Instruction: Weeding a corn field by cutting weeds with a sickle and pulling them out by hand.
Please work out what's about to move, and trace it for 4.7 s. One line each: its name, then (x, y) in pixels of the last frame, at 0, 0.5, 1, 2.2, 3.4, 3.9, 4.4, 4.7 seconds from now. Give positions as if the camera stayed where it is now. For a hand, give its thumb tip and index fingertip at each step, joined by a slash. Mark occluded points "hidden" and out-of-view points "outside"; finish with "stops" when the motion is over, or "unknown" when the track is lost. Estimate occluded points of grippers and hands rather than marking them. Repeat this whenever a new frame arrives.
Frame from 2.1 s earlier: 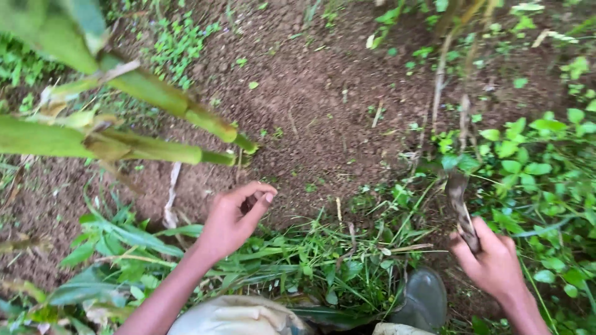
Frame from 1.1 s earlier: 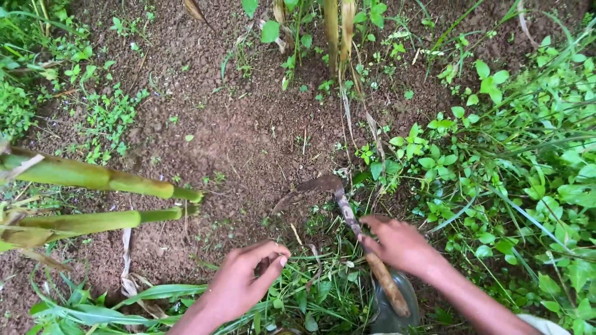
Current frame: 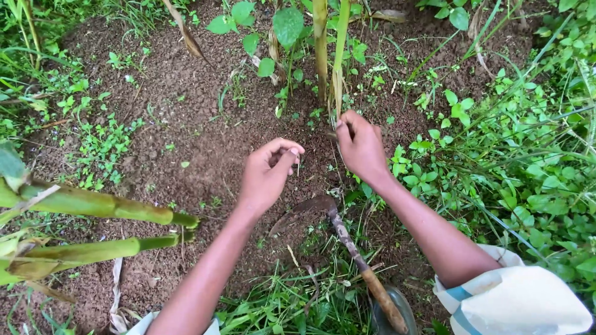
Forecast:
thin pale dry corn leaf: (337, 102) (335, 130) (336, 139) (326, 195) (369, 186) (337, 202) stops
left hand: (291, 156)/(301, 153) (302, 170)/(311, 167) (311, 181)/(316, 178) (327, 242)/(330, 248) (354, 214)/(360, 209) (366, 240)/(379, 214) (353, 240)/(357, 226) (340, 249)/(338, 244)
right hand: (342, 127)/(338, 139) (342, 176)/(339, 186) (335, 189)/(336, 194) (338, 145)/(339, 135) unknown

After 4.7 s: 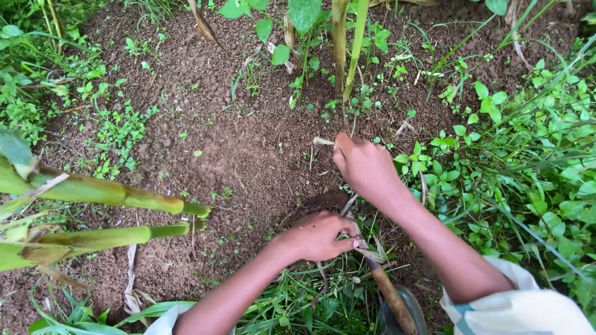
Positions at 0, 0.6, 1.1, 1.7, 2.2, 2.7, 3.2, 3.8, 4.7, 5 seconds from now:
twisted tan dry corn leaf: hidden hidden hidden hidden hidden (317, 1) (306, 54) (315, 98) (299, 102) (298, 97)
left hand: (352, 249)/(350, 243) (339, 245)/(323, 227) (319, 212)/(316, 209) (304, 6)/outside outside (300, 41)/(312, 44) (276, 123)/(286, 129) (299, 156)/(293, 172) (282, 141)/(283, 156) (275, 123)/(281, 138)
right hand: (337, 153)/(336, 159) (416, 186)/(411, 151) (351, 163)/(348, 143) (386, 22)/outside outside (327, 0)/outside (343, 11)/outside (331, 76)/(314, 44) (317, 93)/(316, 94) (321, 97)/(310, 91)

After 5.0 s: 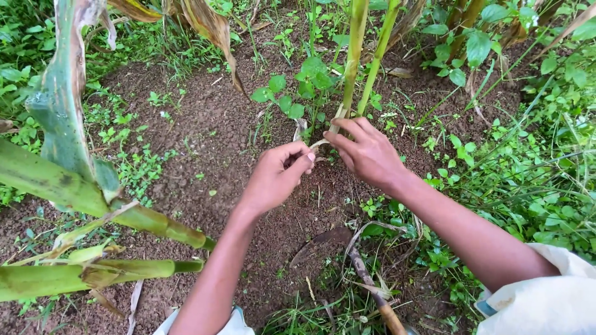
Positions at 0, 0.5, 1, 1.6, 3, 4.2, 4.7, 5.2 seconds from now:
sickle with wooden handle: (360, 269) (360, 269) (360, 269) (360, 269) (360, 269) (428, 186) (387, 225) (381, 242)
thin pale dry corn leaf: (371, 223) (371, 223) (371, 223) (371, 223) (371, 223) (413, 207) (395, 208) (388, 208)
twisted tan dry corn leaf: (319, 143) (328, 141) (323, 188) (351, 150) (448, 231) stops
left hand: (307, 163)/(312, 175) (310, 185)/(317, 183) (311, 184)/(317, 189) (307, 195)/(315, 197) (346, 134)/(344, 139) (337, 209)/(335, 217) outside (331, 294)/(336, 297)
right hand: (337, 144)/(327, 139) (348, 147)/(342, 149) (337, 192)/(330, 202) (380, 144)/(369, 148) (392, 283)/(390, 282) (424, 226)/(426, 221) (396, 262)/(387, 255) (387, 271)/(378, 264)

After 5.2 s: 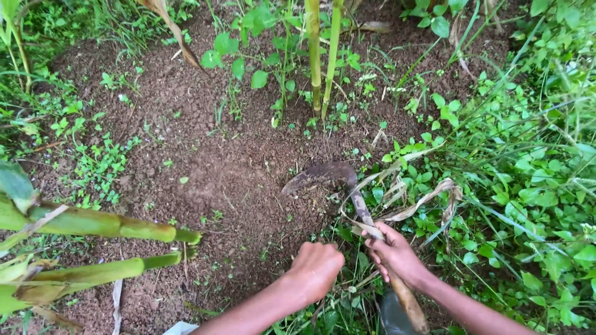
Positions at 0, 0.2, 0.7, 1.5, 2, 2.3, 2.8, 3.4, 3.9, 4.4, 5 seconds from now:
sickle with wooden handle: (364, 214) (358, 219) (362, 231) stops
long broad whitish dry corn leaf: hidden hidden hidden outside outside outside (413, 26) (386, 97) (380, 134) (329, 168) (309, 186)
left hand: (315, 272)/(321, 273) (350, 278)/(337, 269) (348, 280)/(339, 279) unknown
right hand: (372, 242)/(363, 235) (365, 251)/(357, 232) (373, 181)/(359, 164) outside outside (352, 21)/(362, 21) (348, 67)/(347, 77) (344, 181)/(334, 173) (315, 198)/(311, 190) (354, 157)/(351, 147) (340, 180)/(323, 181)

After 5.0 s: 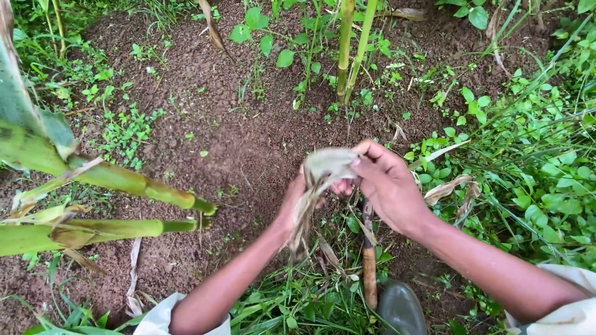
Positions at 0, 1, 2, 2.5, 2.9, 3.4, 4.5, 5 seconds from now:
sickle with wooden handle: (368, 220) (368, 220) (368, 220) (368, 220) (380, 203) (463, 186) (517, 109) (524, 115)
thin pale dry corn leaf: (378, 171) (378, 171) (378, 171) (378, 171) (378, 171) (438, 172) (479, 100) (479, 100)
twisted tan dry corn leaf: (447, 189) (447, 189) (433, 225) (429, 219) (429, 219) (430, 216) hidden hidden
long broad whitish dry corn leaf: (324, 167) (367, 226) (367, 234) stops
left hand: (305, 169)/(327, 185) (354, 252)/(347, 243) (347, 258)/(353, 234) (352, 263)/(363, 236) (350, 264)/(359, 236) (352, 267)/(352, 239) (359, 113)/(368, 91) (350, 115)/(352, 107)
right hand: (356, 164)/(338, 163) (352, 198)/(344, 198) (388, 222)/(388, 220) (368, 271)/(374, 251) (367, 265)/(375, 252) (467, 238)/(472, 224) (437, 176)/(439, 163) (436, 189)/(433, 180)

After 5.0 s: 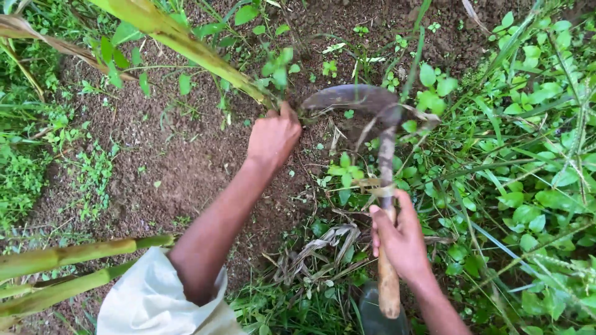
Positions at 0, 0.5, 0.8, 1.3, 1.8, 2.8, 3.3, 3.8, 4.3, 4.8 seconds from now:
sickle with wooden handle: (386, 166) (382, 174) (379, 163) (363, 170) (359, 184) (388, 182) (395, 178) (381, 171) (374, 169) (388, 193)
thin pale dry corn leaf: (389, 110) (383, 107) (378, 105) (364, 114) (359, 138) (379, 137) (388, 134) (369, 129) (363, 126) (377, 147)
left hand: (282, 124)/(285, 113) (272, 129)/(277, 123) (294, 134)/(261, 127) (257, 137)/(264, 132) (274, 131)/(250, 124) (305, 160)/(314, 152) (275, 144)/(282, 134) (298, 207)/(310, 203) (314, 260)/(343, 255) (314, 253)/(337, 236)
right hand: (375, 207)/(376, 193) (375, 219)/(375, 204) (372, 210)/(376, 197) (357, 215)/(365, 195) (357, 227)/(367, 208) (383, 223)/(390, 202) (384, 218)/(390, 199) (374, 210)/(376, 198) (374, 214)/(375, 204) (389, 235)/(389, 217)

